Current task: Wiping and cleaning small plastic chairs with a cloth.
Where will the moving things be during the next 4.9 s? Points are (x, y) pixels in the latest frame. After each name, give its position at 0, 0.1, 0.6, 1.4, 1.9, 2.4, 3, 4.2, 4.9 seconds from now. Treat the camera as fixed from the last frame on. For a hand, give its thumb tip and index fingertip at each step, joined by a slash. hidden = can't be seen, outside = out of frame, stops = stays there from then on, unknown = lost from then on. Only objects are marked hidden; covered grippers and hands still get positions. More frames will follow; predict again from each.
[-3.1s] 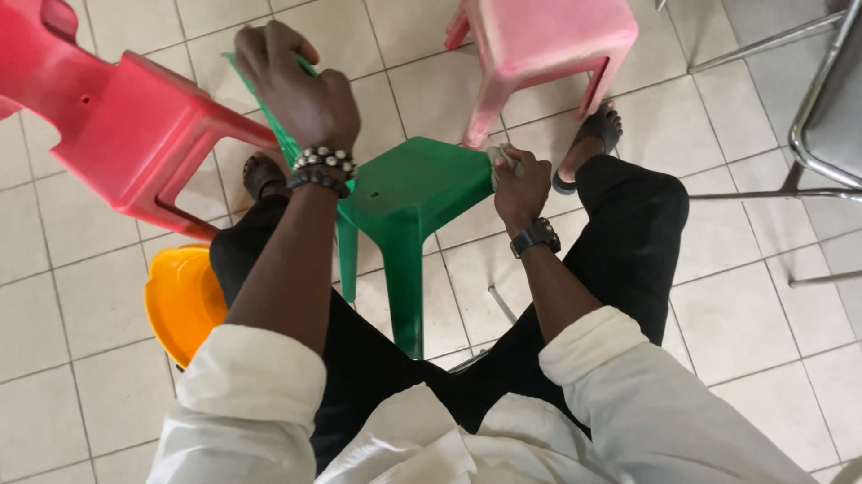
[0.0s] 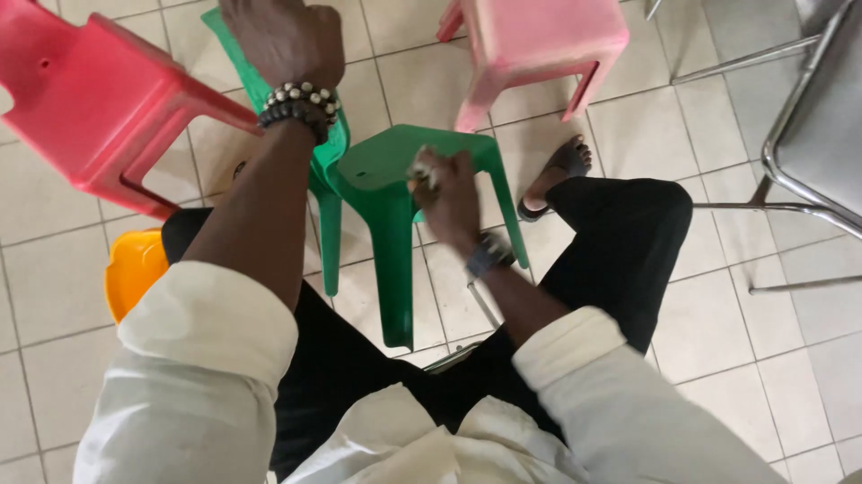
small green plastic chair: (370, 181) (367, 179) (356, 182) (350, 183) (357, 188) (377, 171) (381, 177) (404, 216) (365, 133)
grey cleaning cloth: (423, 168) (417, 176) (495, 163) (492, 272) (500, 195) (509, 218) (463, 240) (435, 224) (433, 237)
left hand: (299, 15)/outside (284, 22)/(280, 4) (254, 43)/(239, 34) (225, 51)/(221, 42) (259, 63)/(239, 61) (221, 48)/(163, 16) (246, 122)/(213, 98) (392, 248)/(395, 212) (353, 221)/(300, 184)
right hand: (412, 180)/(419, 161) (398, 204)/(406, 179) (488, 166)/(491, 152) (490, 255)/(489, 260) (498, 153)/(482, 183) (480, 178)/(471, 182) (443, 201)/(450, 218) (446, 198)/(442, 198) (435, 196)/(429, 202)

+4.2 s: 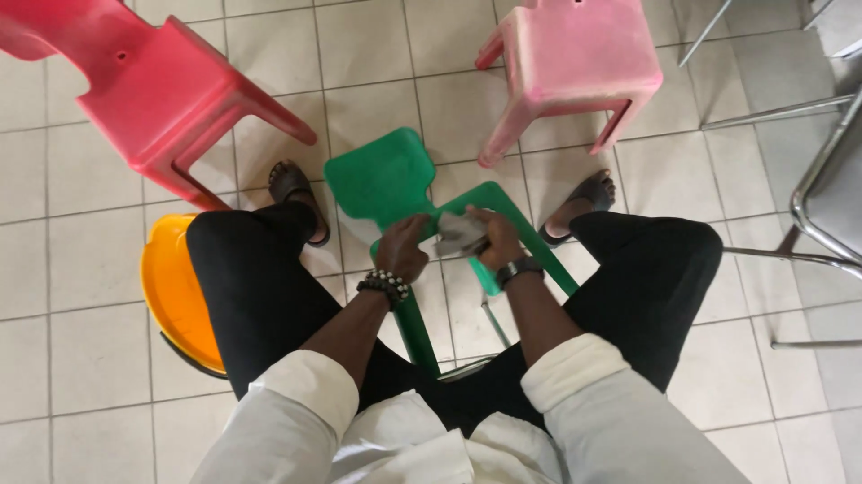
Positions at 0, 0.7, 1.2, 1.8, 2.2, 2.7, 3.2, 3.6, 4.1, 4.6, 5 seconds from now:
small green plastic chair: (431, 222) (405, 140) (402, 144) (400, 144) (401, 143) (403, 143) (398, 149) (404, 143) (403, 137) (406, 139) (409, 143)
grey cleaning cloth: (459, 234) (456, 246) (475, 223) (410, 210) (460, 204) (465, 194) (479, 245) (481, 280) (482, 198) (406, 213) (405, 229)
left hand: (417, 251)/(424, 217) (384, 221)/(340, 180) (390, 230)/(342, 190) (394, 229)/(344, 191) (392, 234)/(341, 189) (388, 226)/(343, 182) (371, 229)/(335, 189) (372, 214)/(335, 183) (399, 229)/(351, 181) (401, 208)/(368, 189) (401, 201)/(370, 185)
right hand: (473, 210)/(469, 210) (463, 207)/(456, 212) (486, 183)/(492, 188) (418, 231)/(406, 211) (472, 214)/(469, 186) (478, 201)/(486, 170) (476, 247)/(496, 231) (492, 266)/(491, 270) (480, 192)/(492, 179) (400, 234)/(399, 211) (402, 250)/(409, 223)

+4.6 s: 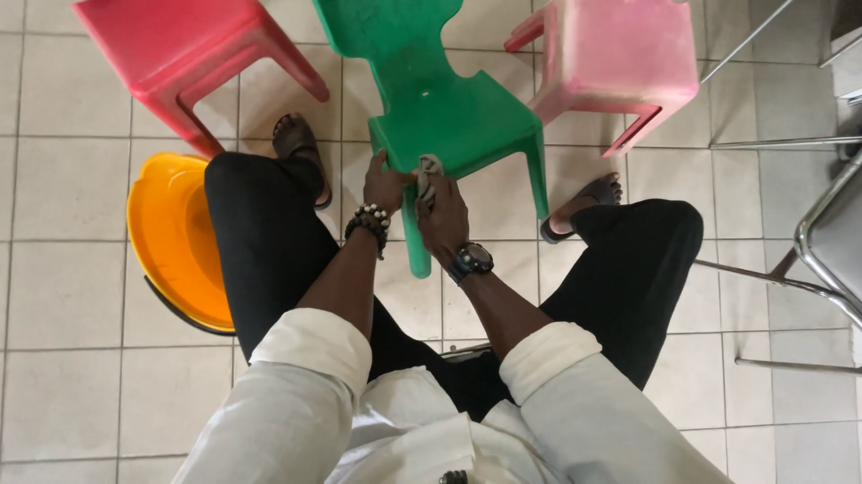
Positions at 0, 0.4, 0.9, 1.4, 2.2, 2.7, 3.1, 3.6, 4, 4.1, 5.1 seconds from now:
small green plastic chair: (431, 101) (434, 105) (432, 95) (428, 82) (431, 77) (431, 87) (433, 89) (445, 96) (455, 101) (455, 104) (475, 122)
grey cleaning cloth: (428, 177) (422, 195) (435, 247) (423, 194) (447, 136) (450, 154) (397, 165) (388, 173) (400, 196) (396, 199) (384, 214)
left hand: (415, 174)/(381, 149) (417, 165)/(385, 145) (413, 159)/(385, 139) (415, 151)/(379, 137) (418, 158)/(402, 108) (450, 181)/(458, 153) (398, 162)/(382, 162) (410, 194)/(391, 165) (441, 223)/(385, 187) (444, 225)/(384, 196) (431, 220)/(380, 204)
right hand: (418, 199)/(421, 174) (416, 216)/(427, 190) (430, 262)/(438, 244) (440, 178)/(436, 177) (471, 151)/(468, 144) (483, 132)/(480, 149) (481, 132)/(479, 148) (488, 146)/(485, 149) (498, 153)/(491, 160) (494, 164)/(491, 163) (489, 180)/(482, 180)

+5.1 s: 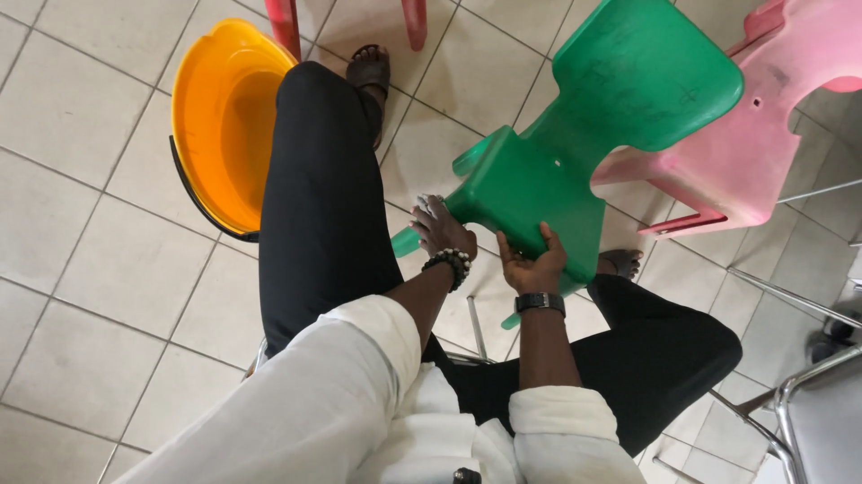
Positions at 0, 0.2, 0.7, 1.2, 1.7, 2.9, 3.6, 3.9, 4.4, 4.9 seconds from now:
small green plastic chair: (556, 164) (562, 161) (556, 147) (554, 158) (533, 200) (547, 141) outside outside outside outside
grey cleaning cloth: (426, 208) (423, 217) (404, 240) (436, 222) (478, 200) (566, 87) outside outside outside (483, 143)
left hand: (467, 234)/(426, 196) (455, 238)/(436, 208) (452, 226)/(431, 208) (476, 219)/(456, 188) (480, 190)/(481, 189) (598, 40)/(616, 13) unknown
right hand: (544, 224)/(534, 221) (556, 219)/(543, 216) (566, 206)/(544, 209) (561, 214)/(538, 214) (517, 269)/(510, 273) (520, 230)/(521, 229) outside outside (416, 77)/(411, 89) (585, 220)/(572, 221)

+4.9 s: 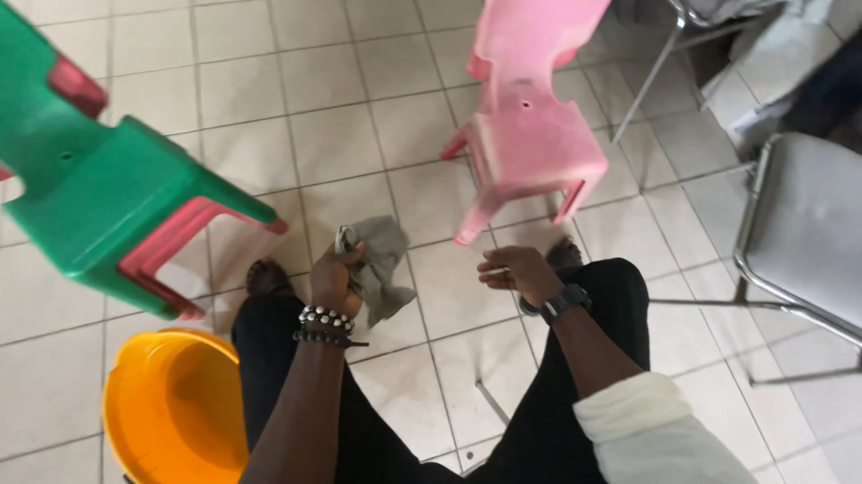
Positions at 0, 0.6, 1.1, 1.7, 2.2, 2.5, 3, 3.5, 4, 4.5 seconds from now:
grey cleaning cloth: (377, 265) (382, 263) (392, 260) (387, 254) (398, 279) (401, 279) (419, 225) (431, 239) (400, 354) (397, 387)
small pink plastic chair: (528, 118) (528, 111) (534, 122) (502, 139) (475, 194) (477, 197) (482, 121) (520, 91) (405, 232) (399, 280)
small red plastic chair: (482, 108) (482, 108) (535, 99) (505, 126) (476, 181) (479, 186) (489, 135) stops
left hand: (357, 243)/(360, 230) (369, 248)/(362, 241) (378, 250)/(371, 247) (373, 233)/(380, 233) (409, 246)/(380, 234) (421, 251)/(403, 249) (432, 198)/(404, 194) (443, 205)/(427, 191) (387, 296)/(390, 305) (396, 338)/(393, 352)
right hand: (492, 253)/(487, 258) (543, 162)/(537, 182) (533, 173)/(527, 175) (485, 194)/(468, 223) (504, 241)/(518, 247) (501, 245)/(523, 268) (520, 159)/(537, 192) (573, 137)/(588, 165) (472, 238)/(502, 240) (445, 283)/(481, 288)

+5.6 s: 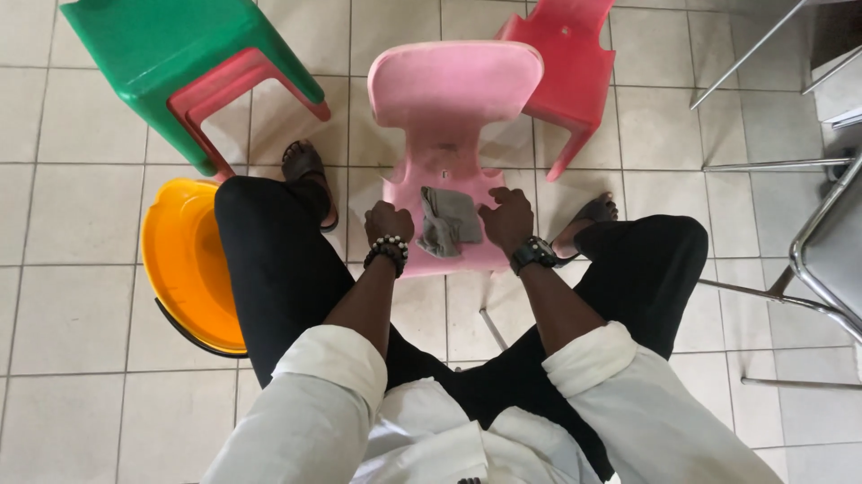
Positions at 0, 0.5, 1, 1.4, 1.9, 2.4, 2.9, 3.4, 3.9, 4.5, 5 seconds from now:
grey cleaning cloth: (447, 221) (410, 232) (506, 196) (412, 199) (443, 159) (405, 260) (490, 200) (431, 242) (492, 240) (446, 263) (499, 199)
left hand: (401, 211)/(394, 208) (405, 228)/(393, 234) (401, 245)/(391, 244) (413, 243)/(396, 225) (420, 256)/(392, 210) (379, 219)/(368, 215) (399, 229)/(399, 233) (383, 199)/(378, 210) (428, 227)/(428, 211) (423, 234)/(420, 220) (419, 230)/(422, 217)
right hand: (478, 207)/(492, 193) (413, 264)/(408, 237) (500, 218)/(512, 200) (430, 218)/(419, 189) (437, 175)/(439, 156) (414, 269)/(405, 264) (486, 205)/(495, 195) (411, 250)/(407, 237) (502, 230)/(505, 230) (436, 249)/(436, 238) (496, 208)/(506, 197)

